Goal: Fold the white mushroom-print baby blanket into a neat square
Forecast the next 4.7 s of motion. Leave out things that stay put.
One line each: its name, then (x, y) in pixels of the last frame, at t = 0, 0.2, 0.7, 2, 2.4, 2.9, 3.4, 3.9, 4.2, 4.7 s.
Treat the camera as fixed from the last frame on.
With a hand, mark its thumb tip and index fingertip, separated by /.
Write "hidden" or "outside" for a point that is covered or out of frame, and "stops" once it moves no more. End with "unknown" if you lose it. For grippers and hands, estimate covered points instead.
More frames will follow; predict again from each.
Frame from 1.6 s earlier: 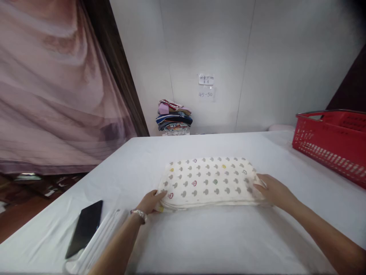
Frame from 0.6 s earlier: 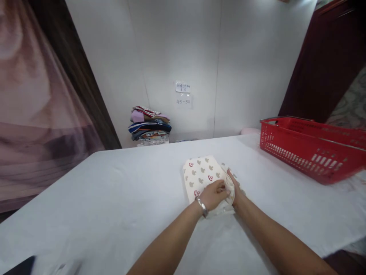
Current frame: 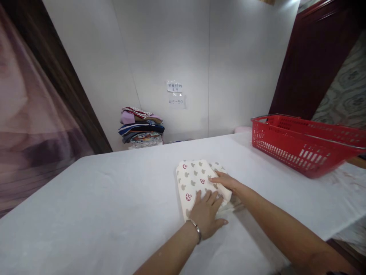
white mushroom-print baby blanket: (202, 186) (205, 182) (211, 187) (206, 184) (200, 188) (201, 189) (199, 191) (195, 190) stops
left hand: (229, 224)/(225, 198) (220, 203)/(218, 188) (205, 191)/(202, 183) (189, 177)/(185, 173) (174, 214)/(172, 199) (186, 211)/(173, 193) (172, 211)/(168, 202) (167, 207)/(169, 204) (164, 206)/(165, 205) (164, 207)/(164, 205)
right hand: (210, 181)/(208, 176) (218, 176)/(213, 166) (228, 179)/(222, 170) (223, 186)/(223, 179) (218, 189)/(223, 179) (219, 194)/(223, 179) (216, 194)/(218, 182) (218, 220)/(206, 209) (218, 221)/(206, 213) (213, 199)/(206, 191)

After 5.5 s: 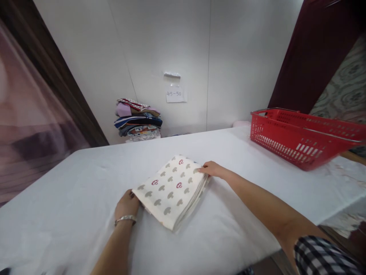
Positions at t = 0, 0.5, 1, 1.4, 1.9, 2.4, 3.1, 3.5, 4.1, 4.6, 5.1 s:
white mushroom-print baby blanket: (173, 189) (174, 188) (178, 188) (183, 188) (182, 190) (182, 189) (181, 189) (182, 188) (182, 188) (180, 189) (179, 191)
left hand: (138, 193)/(137, 192) (139, 195)/(139, 190) (138, 192)/(140, 189) (142, 194)/(142, 188) (175, 237)/(171, 229) (177, 227)/(164, 221) (170, 221)/(167, 202) (171, 225)/(173, 201) (167, 232)/(173, 209) (167, 228)/(167, 204) (164, 232)/(170, 213)
right hand: (198, 170)/(203, 172) (201, 173)/(205, 173) (202, 176)/(205, 174) (207, 182)/(211, 181) (205, 177)/(208, 179) (206, 178)/(207, 178) (206, 179)/(207, 179) (205, 178)/(208, 179) (206, 178)/(208, 180) (179, 231)/(170, 219) (175, 218)/(169, 218)

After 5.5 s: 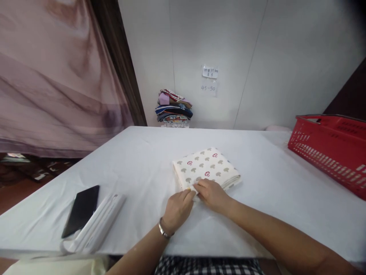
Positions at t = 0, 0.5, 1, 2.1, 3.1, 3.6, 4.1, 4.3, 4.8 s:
white mushroom-print baby blanket: (206, 170) (204, 174) (203, 175) (206, 172) (206, 172) (202, 173) (202, 172) (195, 170) (194, 170)
left hand: (189, 199)/(195, 196) (186, 200)/(192, 201) (187, 202)/(193, 203) (180, 182)/(182, 177) (177, 164)/(173, 161) (184, 165)/(175, 158) (186, 165)/(174, 159) (180, 154)/(169, 146) (190, 173)/(188, 163)
right hand: (199, 193)/(197, 194) (209, 159)/(208, 151) (203, 160)/(203, 152) (189, 171)/(186, 159) (179, 180)/(177, 171) (234, 157)/(231, 157) (228, 163)/(228, 166) (223, 172)/(219, 167) (225, 171)/(224, 168)

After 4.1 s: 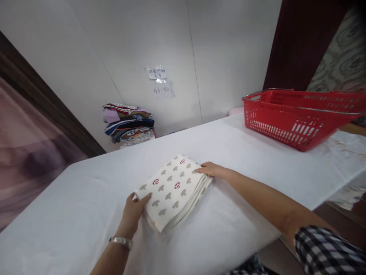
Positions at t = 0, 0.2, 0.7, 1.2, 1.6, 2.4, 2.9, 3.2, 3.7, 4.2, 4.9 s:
white mushroom-print baby blanket: (173, 191) (163, 195) (160, 196) (160, 197) (159, 198) (160, 199) (159, 201) (158, 203) (160, 201) (159, 202) (157, 203)
left hand: (150, 193)/(136, 191) (140, 183)/(124, 178) (155, 204)/(151, 191) (175, 217)/(177, 205) (180, 218)/(179, 219) (195, 230)/(191, 214) (172, 232)/(175, 222) (126, 232)/(115, 217) (142, 232)/(132, 213) (122, 231)/(133, 217) (118, 231)/(129, 214)
right hand: (197, 170)/(199, 171) (190, 186)/(189, 178) (195, 181)/(194, 177) (185, 194)/(188, 200) (185, 194)/(186, 201) (186, 192)/(189, 203) (186, 216)/(186, 202) (188, 212)/(181, 203) (188, 207)/(180, 202) (189, 214)/(181, 210) (181, 225)/(186, 225)

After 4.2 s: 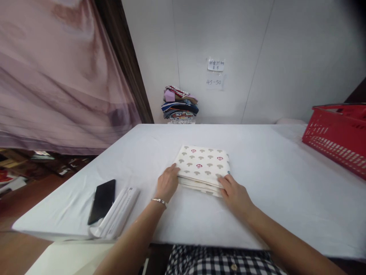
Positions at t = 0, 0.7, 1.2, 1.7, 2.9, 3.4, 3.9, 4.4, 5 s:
left hand: (174, 174)/(180, 170) (172, 173)/(178, 167) (194, 168)/(189, 157) (187, 169)/(193, 165) (189, 170)/(193, 164) (193, 169)/(191, 158) (204, 173)/(203, 162) (218, 187)/(222, 172) unknown
right hand: (225, 187)/(218, 182) (217, 191)/(220, 193) (232, 167)/(227, 165) (223, 157)/(221, 149) (226, 155)/(224, 152) (226, 191)/(228, 189) (224, 198)/(223, 199) (230, 159)/(229, 150) (232, 155)/(224, 152)

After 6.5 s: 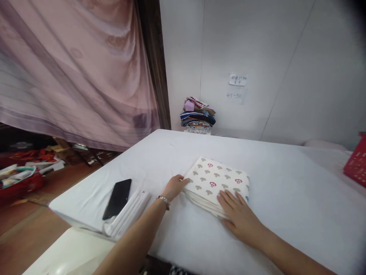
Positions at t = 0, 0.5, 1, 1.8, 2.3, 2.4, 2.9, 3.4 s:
left hand: (189, 179)/(186, 183) (185, 176)/(183, 183) (186, 187)/(185, 186) (178, 185)/(180, 183) (186, 192)/(187, 181) (186, 190)/(187, 182) (184, 187)/(184, 183) (201, 188)/(198, 175)

